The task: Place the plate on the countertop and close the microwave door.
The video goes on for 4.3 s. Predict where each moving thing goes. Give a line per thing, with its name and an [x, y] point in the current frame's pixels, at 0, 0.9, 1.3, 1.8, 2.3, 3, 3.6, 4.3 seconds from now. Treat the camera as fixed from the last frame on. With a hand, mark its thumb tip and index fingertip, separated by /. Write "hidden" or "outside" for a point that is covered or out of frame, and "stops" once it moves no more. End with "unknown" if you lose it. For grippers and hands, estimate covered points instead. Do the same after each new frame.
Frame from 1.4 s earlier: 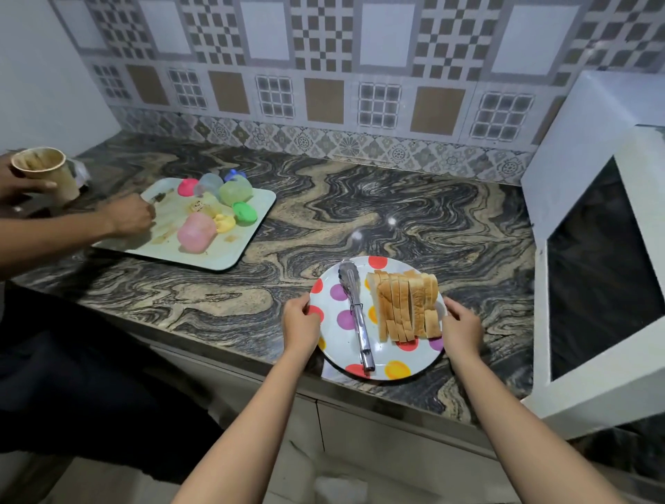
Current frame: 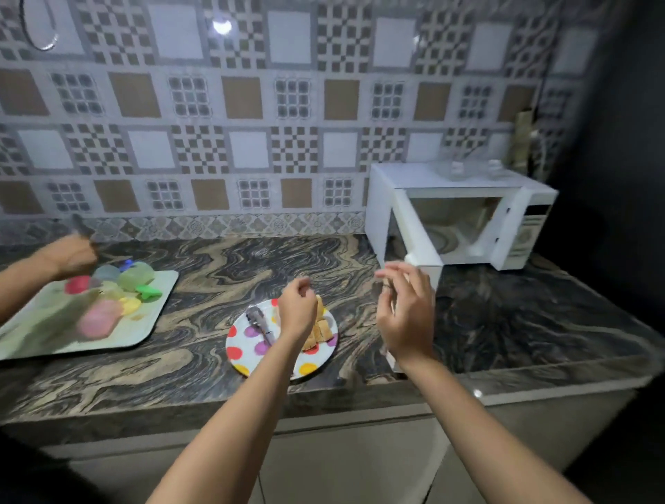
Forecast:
white microwave door with dark window: [406, 260] [459, 261] [463, 242] [452, 229] [470, 224] [478, 222] [471, 222] [469, 223]
left hand: [309, 293]/[310, 280] [483, 218]/[480, 213] [501, 203]/[489, 196] [491, 198]/[482, 182] [493, 203]/[478, 185] [511, 227]/[506, 240] stops
right hand: [391, 289]/[379, 273] [521, 250]/[514, 241] [535, 228]/[533, 212] [525, 204]/[515, 197] [521, 208]/[511, 195] [519, 208]/[517, 182] [512, 204]/[516, 186] [517, 206]/[522, 180]

